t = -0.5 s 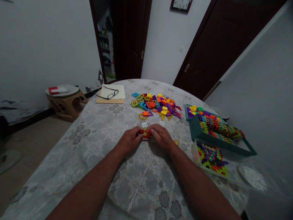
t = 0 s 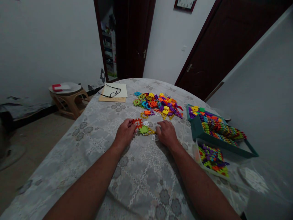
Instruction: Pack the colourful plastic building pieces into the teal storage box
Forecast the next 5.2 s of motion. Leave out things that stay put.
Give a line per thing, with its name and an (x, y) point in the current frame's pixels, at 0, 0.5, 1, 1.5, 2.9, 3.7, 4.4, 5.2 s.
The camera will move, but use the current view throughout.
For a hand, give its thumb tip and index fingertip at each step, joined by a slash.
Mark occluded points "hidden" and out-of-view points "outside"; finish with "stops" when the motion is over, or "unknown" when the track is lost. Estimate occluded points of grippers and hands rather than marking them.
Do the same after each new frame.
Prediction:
stack of red, orange and green square pieces: (138, 124) (141, 126) (144, 129) (143, 129) (140, 130) stops
yellow square frame piece: (144, 116) (144, 116) (144, 116) (144, 116) (144, 116) (144, 116) (144, 118) (139, 125)
left hand: (138, 125)/(137, 123) (138, 125)/(139, 125) (140, 129)/(143, 125) (140, 130)/(140, 130) (138, 130)/(142, 128) (135, 129)/(138, 123) (136, 129)/(139, 126) (136, 129)/(137, 123)
right hand: (157, 128)/(156, 125) (147, 134)/(145, 130) (150, 133)/(145, 125) (154, 130)/(150, 122) (192, 105)/(193, 101) (152, 117)/(150, 116) (145, 120)/(145, 120) (144, 126)/(142, 128)

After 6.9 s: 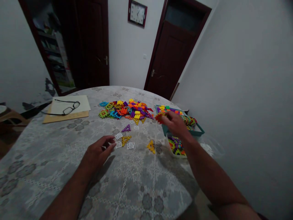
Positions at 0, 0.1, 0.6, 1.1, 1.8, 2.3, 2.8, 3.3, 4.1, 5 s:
stack of red, orange and green square pieces: (160, 117) (174, 114) (172, 121) stops
left hand: (115, 144)/(115, 140) (115, 144)/(115, 141) (115, 145)/(114, 143) (115, 145)/(114, 143) (115, 145)/(114, 144) (114, 144)/(114, 143) (112, 143)/(111, 143) (112, 143)/(110, 143) (113, 144)/(111, 145) (111, 144)/(110, 146)
right hand: (162, 118)/(161, 119) (175, 113)/(174, 115) (176, 120)/(176, 124) (177, 122)/(176, 125) (176, 124)/(177, 127) (179, 121)/(180, 125) (182, 119)/(180, 122) (179, 121)/(177, 125) (173, 126)/(172, 131) (130, 181)/(123, 167)

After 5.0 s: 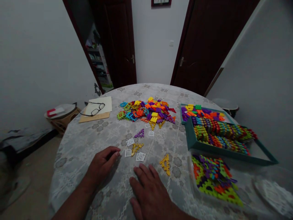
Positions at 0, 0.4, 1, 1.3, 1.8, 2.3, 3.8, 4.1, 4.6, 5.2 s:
bunch of colourful building pieces: (132, 112) (132, 112) (132, 112) (132, 112) (133, 114) (135, 117) (137, 146) (141, 145) (145, 145) (146, 145)
left hand: (119, 153)/(120, 153) (120, 154)/(121, 154) (110, 125)/(111, 117) (119, 108)/(116, 101) (133, 103)/(130, 101) (137, 109)/(138, 110) (121, 173)/(113, 152) (132, 177)/(123, 152) (141, 174)/(134, 149) (140, 164)/(140, 148)
right hand: (135, 203)/(129, 181) (138, 202)/(129, 183) (144, 182)/(136, 175) (152, 172)/(150, 158) (149, 175)/(149, 158) (149, 173)/(148, 156) (147, 168)/(147, 157) (147, 167)/(147, 156) (148, 165)/(148, 155) (155, 162)/(153, 150)

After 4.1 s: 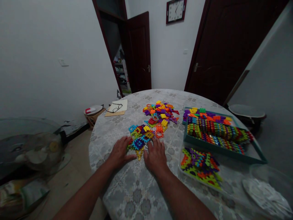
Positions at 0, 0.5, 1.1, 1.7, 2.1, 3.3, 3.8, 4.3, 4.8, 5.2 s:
yellow triangle piece: hidden hidden hidden hidden (155, 144) (157, 143) (144, 149) (145, 147) (145, 147) (152, 143)
left hand: (135, 156)/(131, 138) (141, 154)/(138, 136) (141, 147)/(142, 135) (143, 148)/(144, 136) (136, 147)/(140, 136) (134, 138)/(135, 134) (135, 138)/(134, 137) (136, 139)/(137, 137) (138, 141)/(138, 137) (133, 137)/(134, 132)
right hand: (146, 150)/(147, 143) (147, 149)/(148, 143) (152, 148)/(152, 139) (152, 148)/(152, 139) (160, 151)/(156, 136) (162, 147)/(160, 144) (152, 152)/(149, 148) (152, 151)/(149, 147) (152, 150)/(149, 146) (158, 147)/(156, 141)

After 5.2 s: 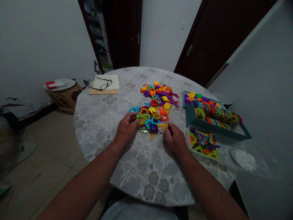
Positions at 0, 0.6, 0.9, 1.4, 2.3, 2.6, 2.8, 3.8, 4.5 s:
yellow triangle piece: (163, 126) (162, 127) (181, 126) (209, 147) (206, 149) stops
stack of green, purple and blue square pieces: (142, 119) (138, 117) (139, 117) (139, 117) (140, 118) (151, 129) (151, 133) (151, 136) (153, 135)
right hand: (167, 130)/(164, 124) (167, 131)/(163, 124) (190, 132)/(186, 128) (219, 148)/(214, 144) (158, 132)/(156, 131) (163, 127)/(160, 126) (157, 132)/(153, 131) (158, 129)/(158, 124) (161, 137)/(156, 128)

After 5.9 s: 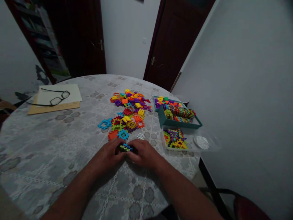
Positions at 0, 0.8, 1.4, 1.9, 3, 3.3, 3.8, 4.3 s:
stack of green, purple and blue square pieces: (126, 147) (182, 113) (169, 114) hidden (169, 115) stops
light blue square piece: (124, 135) (124, 135) (124, 135) (124, 135) (124, 135) (126, 134) (135, 141) (135, 141)
orange square piece: (113, 136) (113, 136) (113, 136) (113, 136) (120, 134) (122, 134) (122, 132) (113, 129)
left hand: (126, 152)/(126, 149) (111, 134)/(110, 132) (111, 134)/(111, 133) (98, 133)/(99, 129) (125, 142)/(124, 131) (126, 143)/(124, 133) (124, 136)/(122, 133) (117, 129)/(115, 133)
right hand: (129, 154)/(126, 150) (180, 112)/(181, 110) (174, 118)/(172, 115) unknown

